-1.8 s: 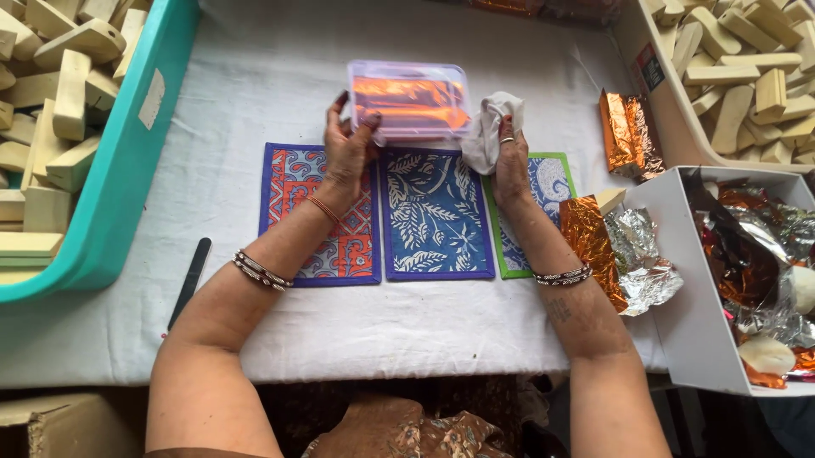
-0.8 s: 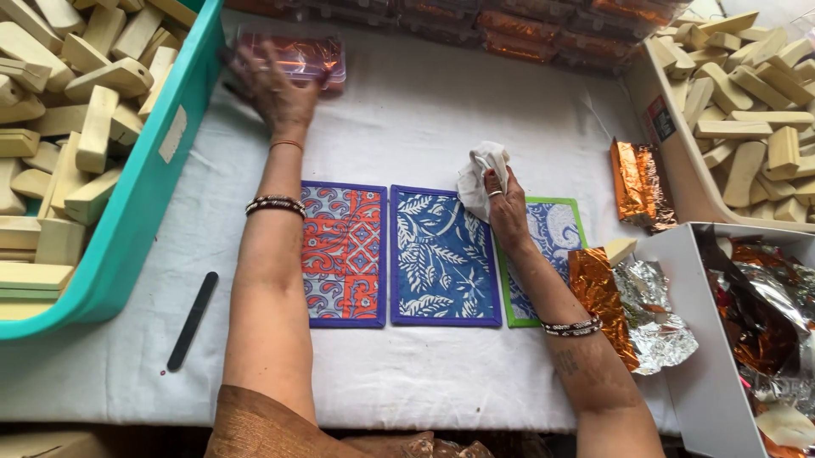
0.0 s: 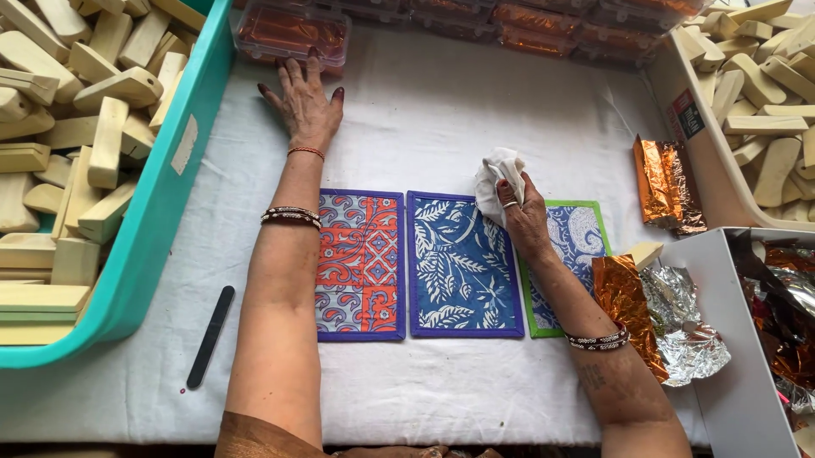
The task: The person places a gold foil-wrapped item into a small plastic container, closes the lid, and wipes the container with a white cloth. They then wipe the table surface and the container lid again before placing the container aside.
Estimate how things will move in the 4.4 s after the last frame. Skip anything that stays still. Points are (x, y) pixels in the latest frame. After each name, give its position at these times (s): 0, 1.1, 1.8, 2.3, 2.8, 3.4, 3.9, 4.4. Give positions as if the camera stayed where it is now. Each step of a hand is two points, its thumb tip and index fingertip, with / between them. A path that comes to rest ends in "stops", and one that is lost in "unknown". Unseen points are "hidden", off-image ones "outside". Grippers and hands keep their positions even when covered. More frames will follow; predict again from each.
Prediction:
white cloth: (498, 183) (487, 175) (457, 192) (469, 202) stops
left hand: (340, 94)/(310, 50) (365, 105)/(329, 68) (456, 198)/(464, 179) (458, 196)/(465, 178) (458, 200)/(464, 180) (460, 200)/(465, 181) (462, 202)/(466, 181) (459, 194)/(460, 169)
right hand: (502, 182)/(499, 170) (480, 183)/(490, 163) (447, 221)/(475, 152) (644, 269)/(638, 250) (652, 315)/(638, 289) (662, 312)/(653, 301) (525, 316)/(522, 299) (467, 212)/(467, 190)

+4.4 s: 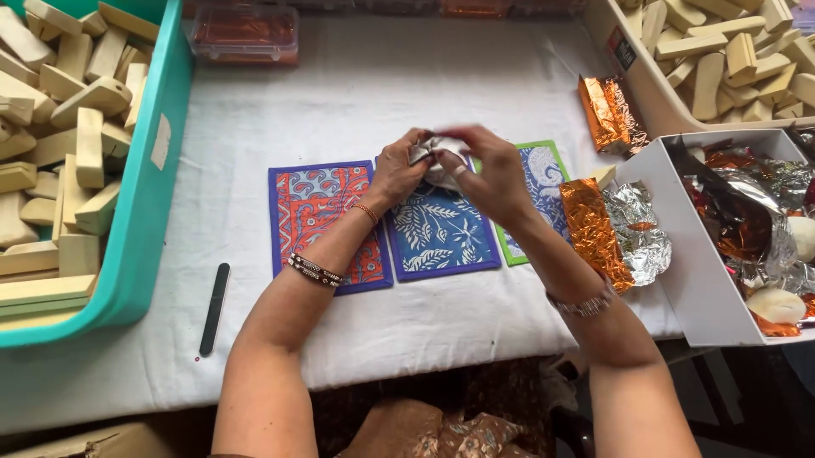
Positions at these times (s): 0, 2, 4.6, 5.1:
white cloth: (442, 162) (428, 150) (421, 154) (418, 156)
left hand: (435, 158)/(432, 135) outside unknown
right hand: (443, 161)/(439, 141) (432, 165)/(431, 137) (427, 173)/(422, 139) (425, 172)/(420, 140)

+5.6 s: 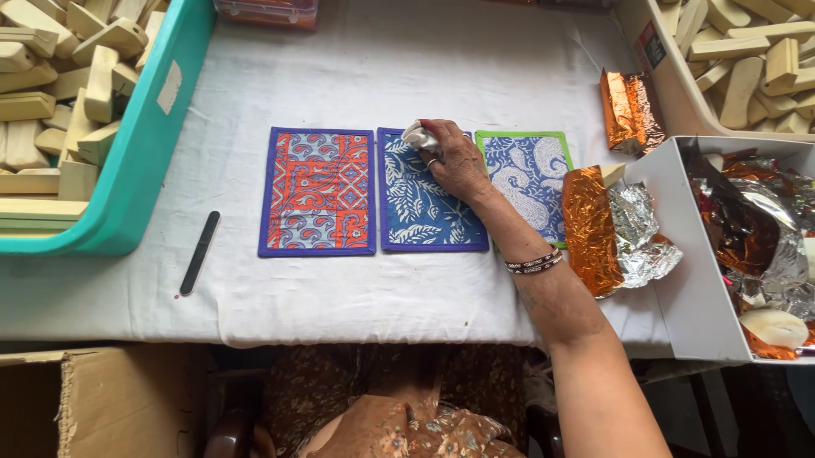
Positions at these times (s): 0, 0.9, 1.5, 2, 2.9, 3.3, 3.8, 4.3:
white cloth: (419, 136) (503, 116) (419, 141) (464, 118) (482, 116) (527, 110) (477, 119) (484, 114)
empty clear plastic container: hidden (430, 137) (460, 148) (442, 152) (449, 152) (449, 124) (444, 103) (391, 79)
left hand: (123, 238)/(108, 223) (370, 112)/(389, 108) (431, 178)/(418, 109) (437, 195)/(408, 98) (439, 197)/(415, 105) (413, 127)/(405, 101) (423, 133)/(437, 136) (407, 119)/(382, 105)
right hand: (424, 155)/(422, 120) (508, 122)/(502, 110) (403, 158)/(406, 129) (469, 131)/(471, 109) (488, 129)/(490, 110) (539, 120)/(531, 106) (463, 133)/(484, 102) (473, 122)/(486, 103)

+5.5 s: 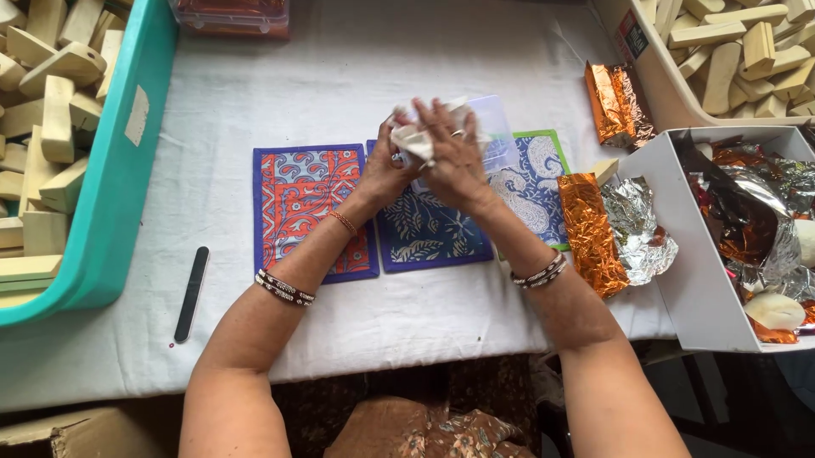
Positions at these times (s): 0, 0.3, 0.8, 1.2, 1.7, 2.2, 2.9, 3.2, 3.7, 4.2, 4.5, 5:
white cloth: (418, 137) (497, 105) (399, 157) (490, 102) (390, 157) (505, 102) (481, 97) (510, 98) (491, 108) (490, 104) (476, 126) (487, 103)
empty clear plastic container: (461, 140) (445, 140) (454, 131) (441, 135) (450, 131) (445, 135) (441, 142) (438, 134) (417, 126) (445, 159) (399, 115) (439, 147)
left hand: (424, 164)/(401, 120) (432, 161)/(395, 110) (418, 162)/(412, 141) (428, 155)/(398, 111) (424, 161)/(400, 119) (429, 158)/(398, 113) (431, 160)/(399, 112) (415, 144)/(382, 100) (386, 123)/(359, 92) (414, 146)/(398, 114) (370, 114)/(342, 94) (427, 157)/(406, 128)
right hand: (414, 149)/(397, 122) (490, 113)/(491, 88) (401, 163)/(387, 135) (485, 110)/(498, 88) (406, 163)/(391, 134) (509, 110)/(508, 88) (472, 106)/(485, 86) (503, 103)/(491, 104) (492, 106)/(463, 95) (505, 99)/(469, 95) (488, 106)/(457, 96) (499, 102)/(463, 96)

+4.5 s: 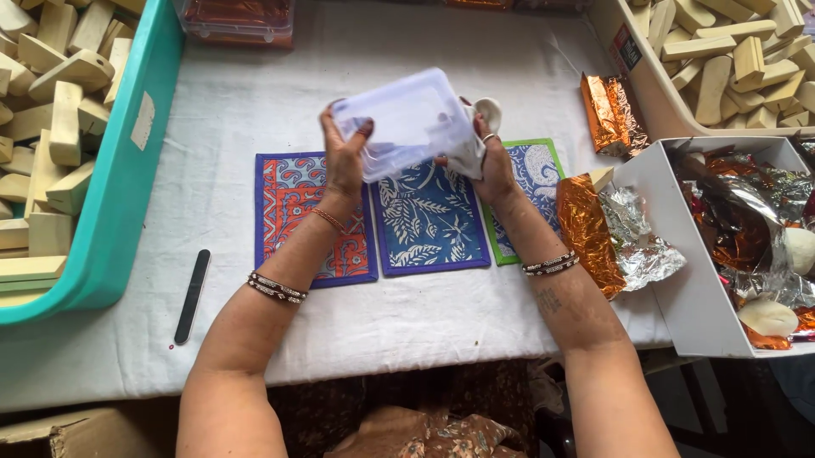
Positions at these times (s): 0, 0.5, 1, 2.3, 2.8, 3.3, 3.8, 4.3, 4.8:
white cloth: (476, 135) (487, 112) (445, 148) (467, 106) (500, 113) (496, 106) (460, 136) (480, 118) (482, 124)
empty clear plastic container: (401, 123) (440, 154) (375, 112) (426, 138) (434, 145) (435, 147) (387, 109) (430, 147) (403, 109)
left hand: (372, 122)/(345, 102) (428, 164)/(407, 136) (371, 122)/(329, 111) (418, 151)/(387, 120) (410, 144)/(371, 100) (406, 146)/(379, 105) (366, 123)/(319, 98) (424, 159)/(386, 125) (356, 117)/(323, 96)
right hand: (488, 115)/(458, 105) (498, 111)/(463, 105) (442, 140)/(427, 121) (459, 121)/(468, 91) (504, 114)/(486, 94) (501, 112)/(473, 100) (478, 118)/(456, 101) (480, 116)/(456, 102) (462, 136)/(461, 105)

